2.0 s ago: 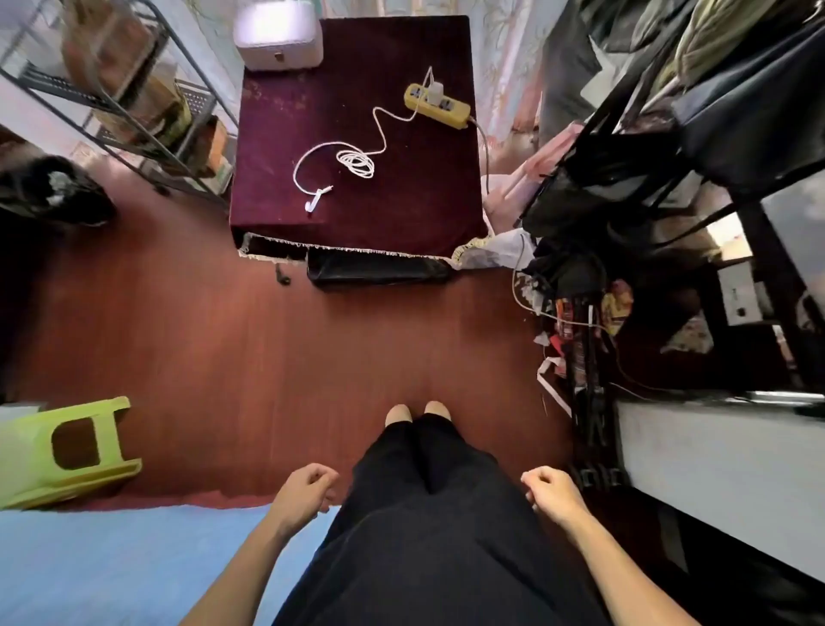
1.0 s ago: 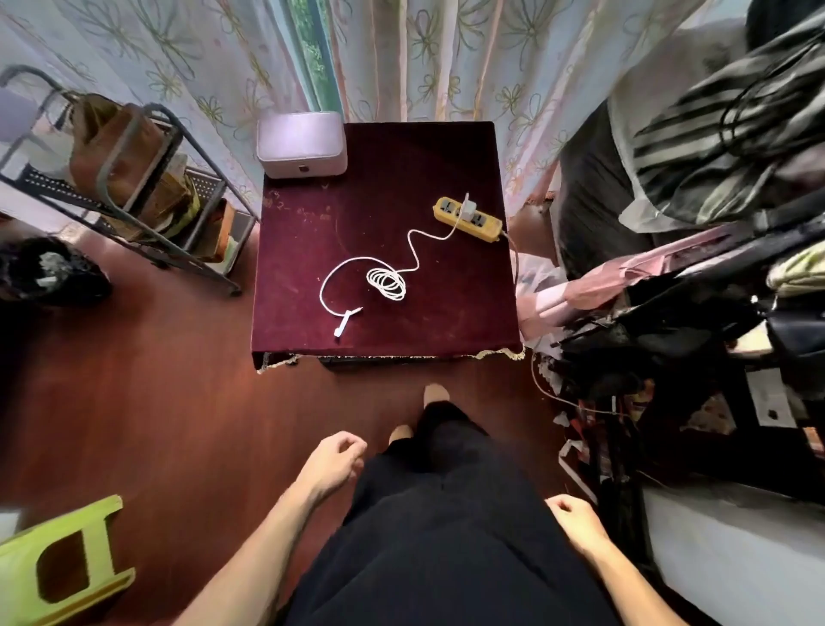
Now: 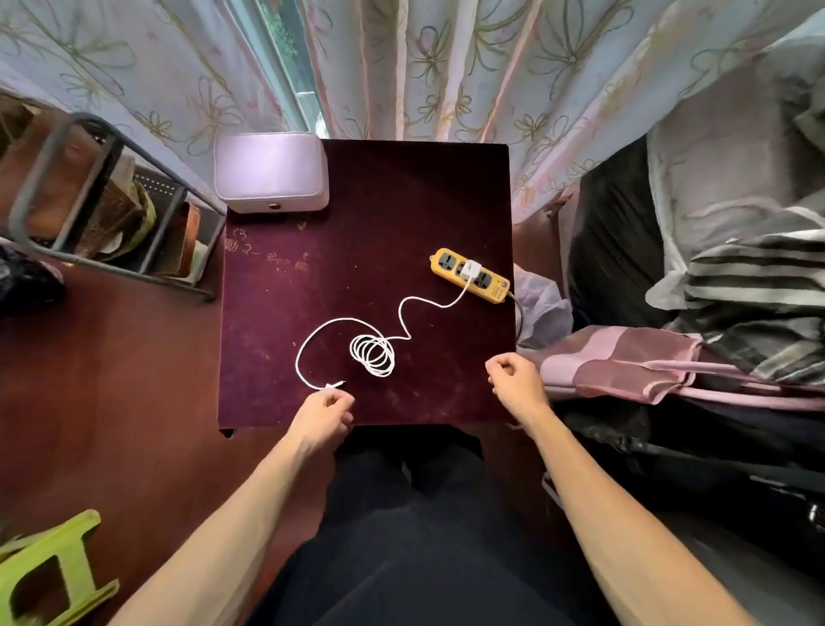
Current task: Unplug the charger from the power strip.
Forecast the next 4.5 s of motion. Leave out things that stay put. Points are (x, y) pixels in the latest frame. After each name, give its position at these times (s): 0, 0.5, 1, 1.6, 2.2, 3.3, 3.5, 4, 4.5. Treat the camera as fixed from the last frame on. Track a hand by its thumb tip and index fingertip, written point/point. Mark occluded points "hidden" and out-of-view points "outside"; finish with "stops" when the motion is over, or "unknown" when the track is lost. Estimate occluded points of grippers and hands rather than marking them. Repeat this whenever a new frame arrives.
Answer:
left hand: (347, 403)/(350, 411) (424, 278)/(426, 261) (450, 278)/(448, 249) (450, 276)/(449, 247) (448, 277)/(447, 247) (446, 274)/(447, 243) stops
right hand: (490, 368)/(485, 375) (484, 257)/(473, 262) (468, 255)/(477, 277) (459, 284)/(466, 261) (456, 271)/(461, 257) (460, 282)/(469, 265) (460, 284)/(470, 264) (459, 286)/(469, 264) (459, 289)/(475, 275)

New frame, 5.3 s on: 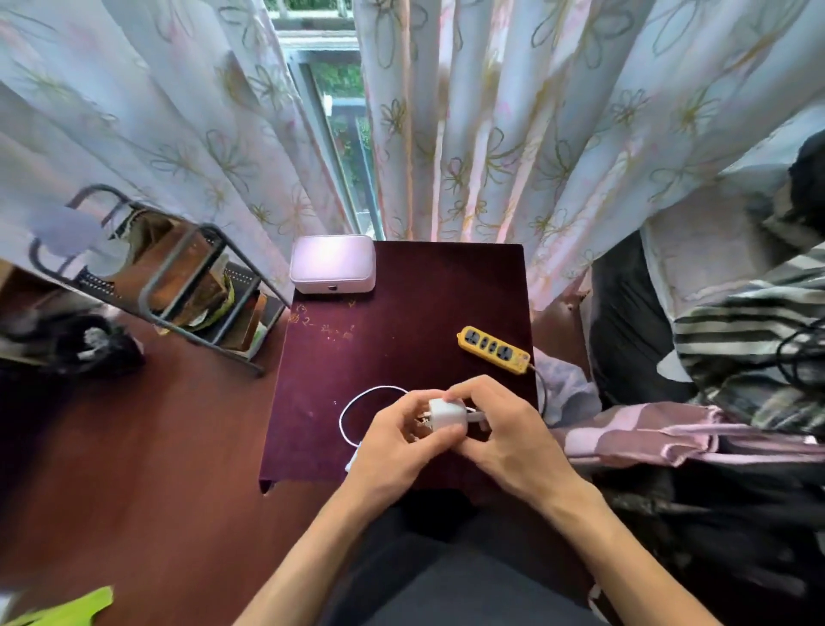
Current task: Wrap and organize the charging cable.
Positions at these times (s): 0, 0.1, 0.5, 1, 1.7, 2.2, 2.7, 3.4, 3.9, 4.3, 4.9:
white charger plug: (446, 414) (445, 410) (423, 412) (413, 431) (311, 450) (310, 452) (309, 464) stops
white charging cable: (374, 391) (370, 393) (457, 421) (452, 438) (401, 421) (400, 424) (415, 411) (409, 425) (413, 416) (453, 474) (409, 480)
left hand: (461, 428)/(455, 399) (460, 428)/(455, 398) (434, 432)/(432, 402) (423, 450)/(424, 419) (320, 452)/(305, 462) (323, 452)/(301, 458) (398, 399)/(427, 427) (425, 357)/(465, 359) (262, 402)/(301, 442) (261, 378)/(359, 323) (270, 340)/(305, 283)
right hand: (448, 439)/(446, 407) (445, 437)/(453, 402) (441, 431)/(446, 431) (436, 445)/(437, 450) (504, 438)/(499, 446) (498, 453)/(500, 450) (478, 411)/(473, 397) (472, 396)/(493, 363) (388, 283)/(381, 310) (376, 350)/(384, 376) (367, 504)/(353, 433)

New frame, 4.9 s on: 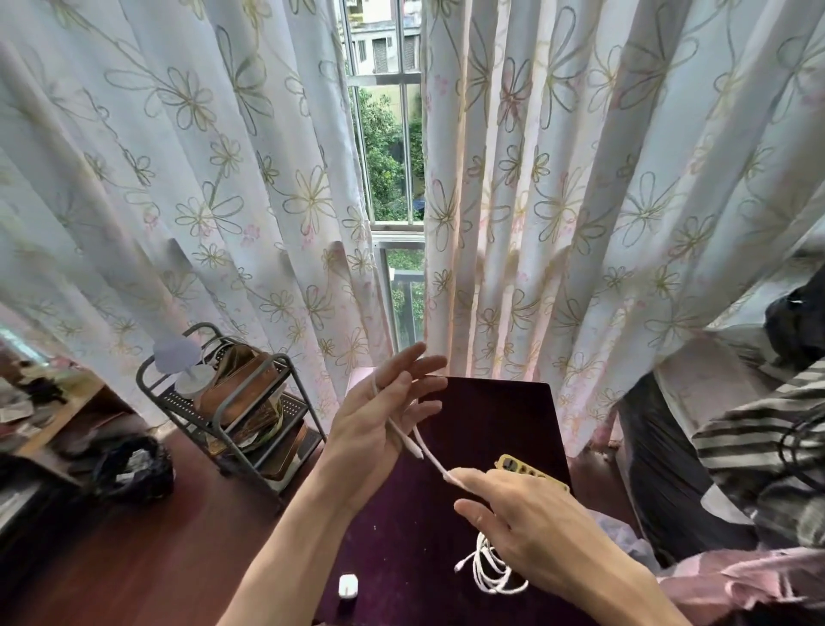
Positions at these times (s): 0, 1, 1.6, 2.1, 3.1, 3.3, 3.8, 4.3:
white charging cable: (477, 536) (521, 527) (519, 550) (474, 444) (567, 492) (544, 450) (535, 473) (494, 455)
left hand: (409, 378)/(428, 351) (487, 421)/(529, 501) (471, 378)/(559, 420) (453, 355)/(498, 355) (507, 383)/(544, 492) (521, 399)/(583, 497) (491, 375)/(533, 418) (484, 368)/(531, 417)
right hand: (460, 506)/(443, 466) (488, 431)/(491, 416) (493, 411)/(467, 408) (480, 419)/(453, 411) (494, 456)/(517, 420) (515, 417)/(519, 395) (523, 380)/(491, 382) (499, 390)/(472, 376)

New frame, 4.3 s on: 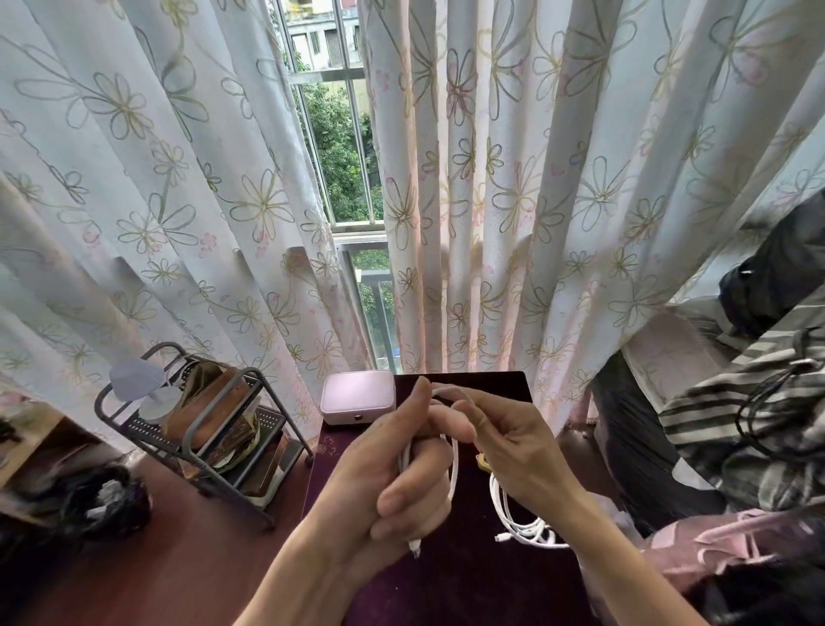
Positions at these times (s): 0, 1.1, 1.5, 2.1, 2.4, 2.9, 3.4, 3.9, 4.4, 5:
white charging cable: (454, 475) (408, 482) (441, 495) (488, 464) (464, 469) (399, 436) (422, 458) (454, 476) (429, 426) (416, 452)
left hand: (432, 389)/(482, 440) (399, 364)/(452, 389) (459, 414)/(501, 456) (448, 403)/(451, 463) (457, 405)/(518, 427) (384, 355)/(411, 357) (437, 397)/(466, 411) (448, 403)/(504, 485) (402, 367)/(430, 394) (409, 367)/(452, 391)
right hand: (458, 402)/(432, 388) (430, 563)/(419, 546) (436, 508)/(432, 492) (484, 400)/(477, 402) (469, 386)/(453, 400) (444, 459)/(429, 465) (433, 500)/(430, 491) (448, 428)/(460, 407) (450, 401)/(429, 413) (419, 508)/(441, 503)

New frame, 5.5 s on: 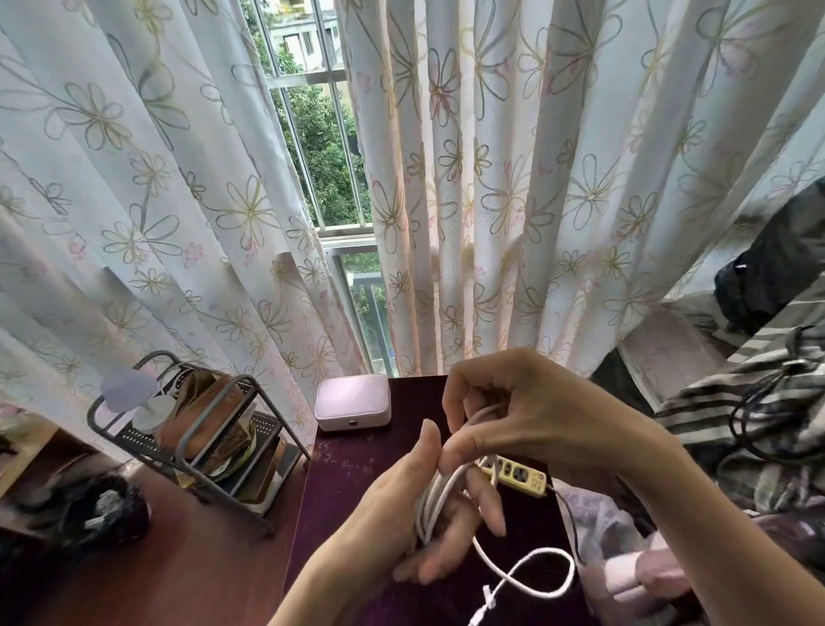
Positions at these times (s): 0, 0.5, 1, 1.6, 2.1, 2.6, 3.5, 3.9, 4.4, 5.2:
white charging cable: (442, 493) (415, 433) (392, 440) (442, 478) (431, 428) (402, 431) (389, 417) (392, 402) (427, 418) (428, 411)
left hand: (432, 424)/(501, 529) (377, 382)/(391, 419) (364, 376)/(406, 384) (440, 421)/(502, 498) (408, 382)/(398, 448) (395, 374)/(425, 389) (375, 364)/(412, 370) (422, 381)/(446, 400) (452, 416)/(465, 464) (417, 374)/(404, 434)
right hand: (436, 463)/(460, 433) (459, 400)/(445, 425) (427, 503)/(434, 504) (439, 461)/(460, 450) (477, 381)/(458, 389) (434, 475)/(427, 476) (456, 457)/(443, 467) (449, 436)/(417, 453) (426, 397)/(435, 425) (450, 393)/(441, 358)

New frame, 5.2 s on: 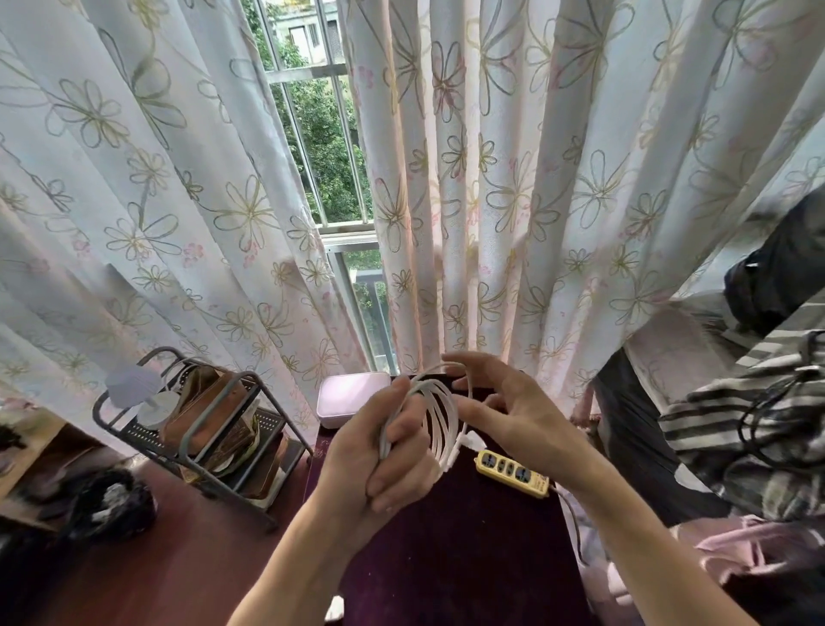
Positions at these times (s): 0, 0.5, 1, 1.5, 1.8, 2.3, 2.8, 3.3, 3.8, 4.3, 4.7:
white charging cable: (425, 419) (388, 398) (412, 403) (426, 389) (438, 386) (449, 380) (467, 422) (473, 450) (492, 457) (477, 461) (501, 489)
left hand: (412, 383)/(399, 445) (346, 336)/(370, 360) (398, 339)/(430, 362) (430, 369)/(466, 380) (408, 355)/(473, 378) (408, 355)/(469, 348) (473, 402)/(483, 377) (474, 432)/(456, 457) (493, 452)/(467, 459) (489, 438)/(465, 446) (499, 458)/(487, 462)
right hand: (449, 399)/(440, 363) (432, 460)/(425, 428) (426, 465)/(413, 460) (438, 432)/(429, 415) (444, 416)/(448, 403) (454, 384)/(443, 375) (472, 414)/(464, 406) (470, 439)/(464, 431) (469, 459)/(472, 433) (491, 427)/(462, 401) (477, 418)/(475, 405)

